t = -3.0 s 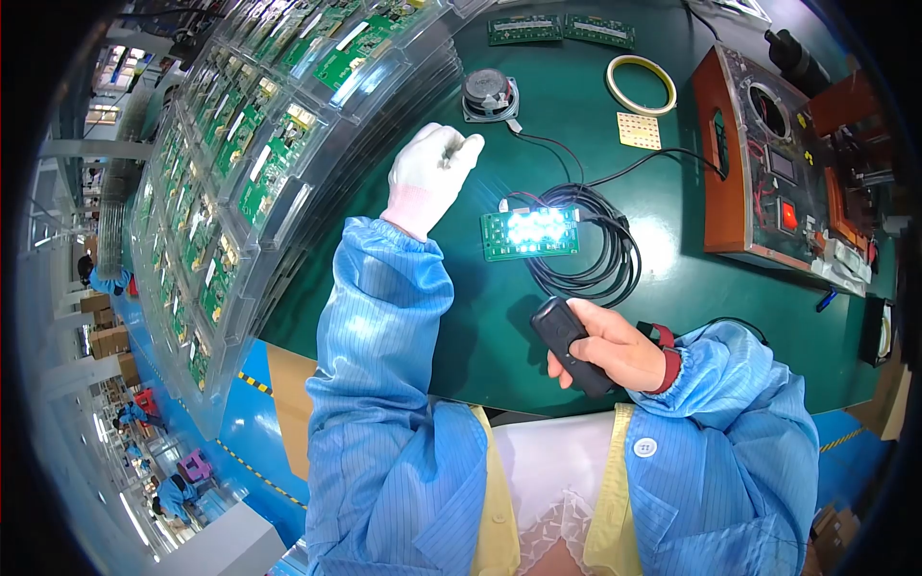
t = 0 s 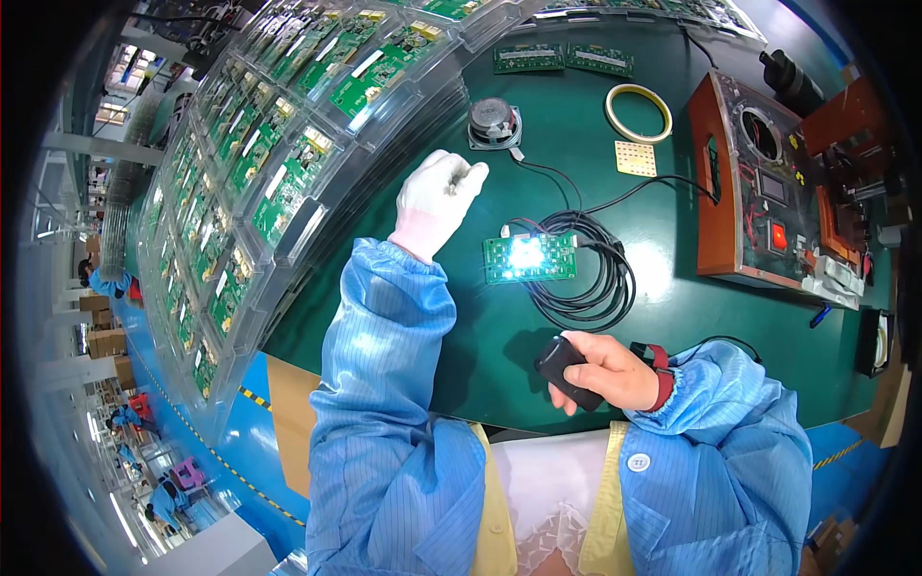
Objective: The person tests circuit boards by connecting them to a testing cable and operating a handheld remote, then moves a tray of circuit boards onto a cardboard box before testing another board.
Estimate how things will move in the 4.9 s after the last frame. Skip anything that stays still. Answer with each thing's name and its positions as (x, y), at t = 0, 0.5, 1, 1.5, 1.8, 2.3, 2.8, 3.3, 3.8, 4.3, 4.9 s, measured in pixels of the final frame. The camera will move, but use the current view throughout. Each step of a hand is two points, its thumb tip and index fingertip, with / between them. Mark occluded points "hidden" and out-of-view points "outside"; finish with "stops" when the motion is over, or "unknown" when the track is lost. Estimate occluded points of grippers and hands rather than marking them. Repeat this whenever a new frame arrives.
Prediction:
black handheld remote: (571, 373) (573, 375) (563, 359) (559, 367) (559, 385) (783, 277) (783, 272) (670, 299) (608, 232) (639, 209) (564, 260)
green LED circuit board: (530, 258) (530, 258) (530, 258) (530, 258) (530, 258) (530, 258) (530, 258) (532, 265) (534, 254) (519, 252) (553, 294)
coiled black test cable: (579, 274) (579, 274) (579, 274) (579, 274) (579, 274) (579, 274) (579, 274) (579, 274) (573, 282) (576, 277) (566, 314)
right hand: (569, 378)/(546, 363) (570, 374)/(552, 368) (553, 380)/(531, 355) (553, 404)/(547, 397) (557, 402)/(553, 399) (769, 292)/(786, 238) (766, 284)/(789, 235) (667, 301)/(654, 268) (594, 258)/(597, 250) (614, 232)/(612, 215) (562, 264)/(553, 250)

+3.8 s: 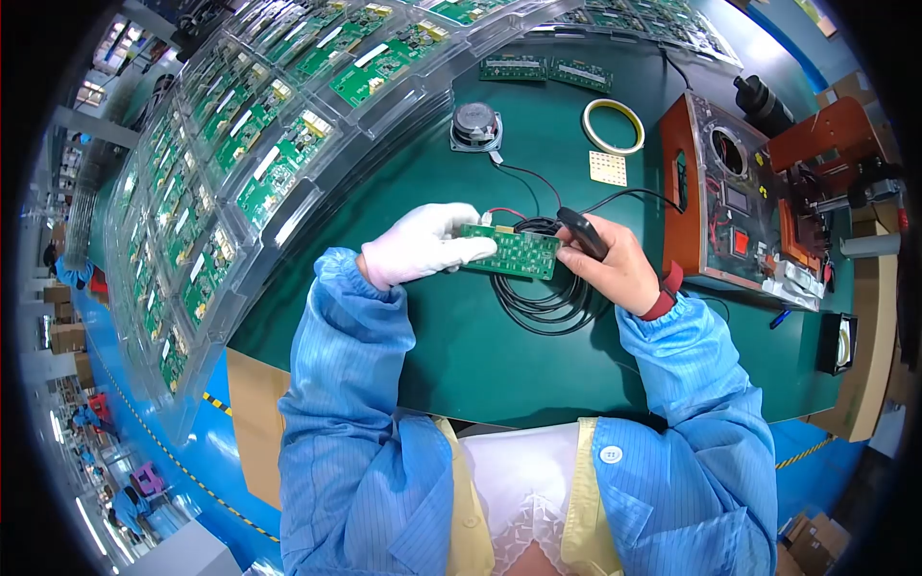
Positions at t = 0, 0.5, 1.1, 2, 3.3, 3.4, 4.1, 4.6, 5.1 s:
black handheld remote: (582, 233) (611, 214) (541, 257) (543, 257) (585, 226) (584, 227) (592, 232) (599, 234) (589, 240)
green LED circuit board: (510, 252) (497, 249) (527, 291) (526, 291) (482, 242) (407, 323) (122, 196) (128, 172) hidden
coiled black test cable: (547, 279) (551, 274) (543, 308) (543, 308) (537, 296) (538, 297) (540, 297) (540, 293) (539, 287)
left hand: (484, 250)/(479, 242) (481, 242)/(472, 252) (515, 285)/(500, 281) (516, 289)/(509, 280) (433, 261)/(434, 254) (386, 348)/(390, 315) (119, 235)/(118, 219) (124, 205)/(122, 194) (123, 203)/(114, 196)
right hand: (568, 258)/(571, 250) (587, 234)/(586, 218) (538, 262)/(532, 247) (533, 255)/(533, 242) (557, 237)/(555, 226) (560, 237)/(558, 227) (563, 239)/(563, 235) stops

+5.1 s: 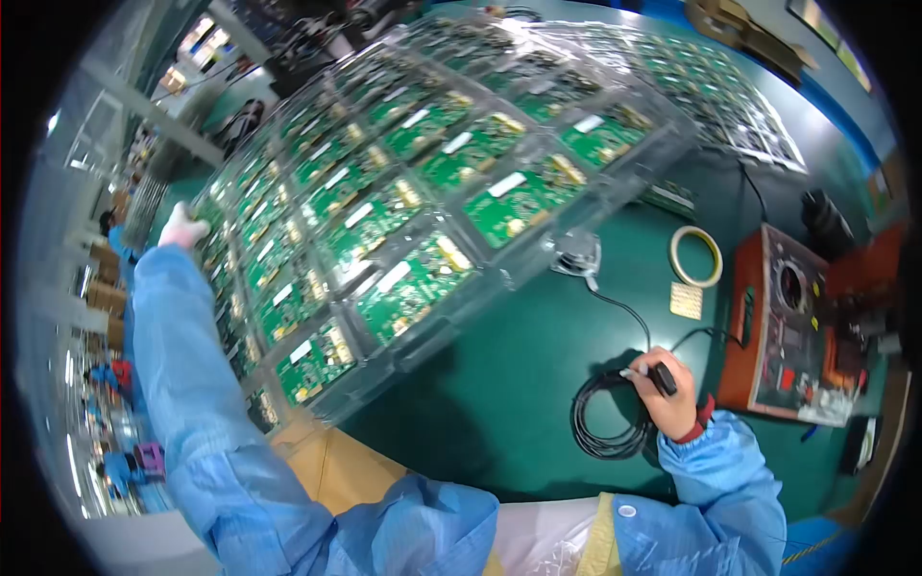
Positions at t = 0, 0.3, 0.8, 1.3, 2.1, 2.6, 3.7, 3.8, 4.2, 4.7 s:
black handheld remote: (663, 379) (654, 376) (670, 357) (651, 365) (690, 341) (655, 364) (781, 408) (774, 405) (648, 458) (595, 494)
green LED circuit board: (207, 216) (171, 217) (579, 420) (613, 390) (583, 357) (583, 361) (600, 365) stops
left hand: (202, 228)/(192, 216) (163, 229)/(164, 213) (566, 426)/(567, 384) (607, 391)/(614, 365) (569, 347)/(568, 315) (568, 346)/(575, 319) (565, 317)/(541, 279) (567, 297)/(538, 256) (588, 266)/(562, 224) (584, 255)/(555, 220)
right hand: (637, 379)/(640, 372) (635, 378)/(636, 372) (644, 374)/(644, 365) (640, 378)/(646, 373) (662, 358)/(662, 354) (641, 383)/(641, 383) (772, 421)/(803, 380) (773, 415)/(798, 377) (644, 482)/(634, 460) (594, 498)/(582, 499)

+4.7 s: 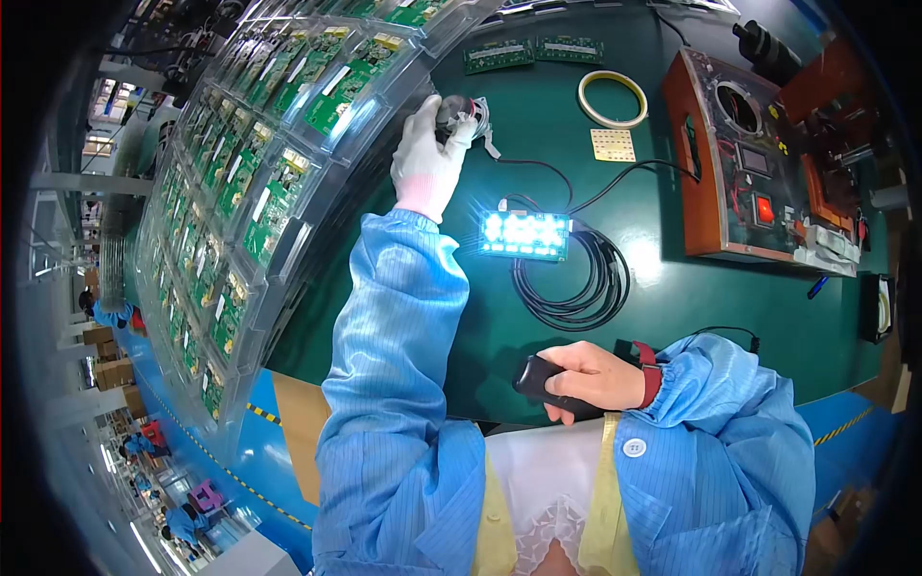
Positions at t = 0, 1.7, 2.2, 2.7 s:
left hand: (470, 125)/(433, 103) (457, 157)/(431, 185) stops

